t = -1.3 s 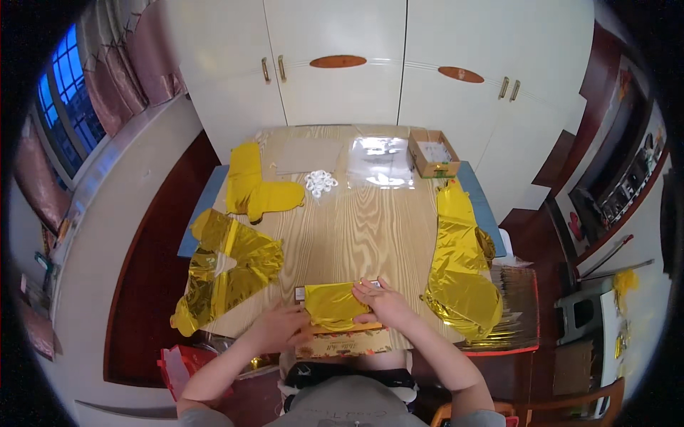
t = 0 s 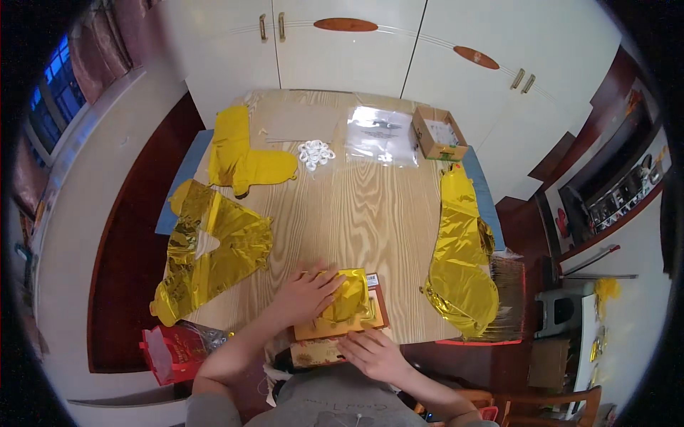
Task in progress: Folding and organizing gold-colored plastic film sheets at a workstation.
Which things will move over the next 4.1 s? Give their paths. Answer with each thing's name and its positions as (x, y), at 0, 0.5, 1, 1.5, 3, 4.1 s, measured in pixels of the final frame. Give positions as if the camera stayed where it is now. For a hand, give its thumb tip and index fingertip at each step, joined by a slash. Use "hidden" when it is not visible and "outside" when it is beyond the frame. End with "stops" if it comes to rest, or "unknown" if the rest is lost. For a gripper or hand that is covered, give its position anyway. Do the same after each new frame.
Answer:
folded gold foil sheet: (344, 297) (337, 300) (332, 325) (328, 290) (356, 283) (350, 289)
cardboard sheet with printed front and grey back: (344, 329) (477, 328) (435, 268) (369, 291) (362, 289) (362, 289)
left hand: (332, 300)/(339, 276) (342, 338)/(341, 302) (322, 353)/(333, 337) (312, 293)/(321, 289) (356, 298)/(359, 263) (336, 312)/(340, 260)
right hand: (355, 358)/(342, 346) (485, 345)/(485, 333) (468, 287)/(480, 270) (385, 294)/(395, 271) unknown

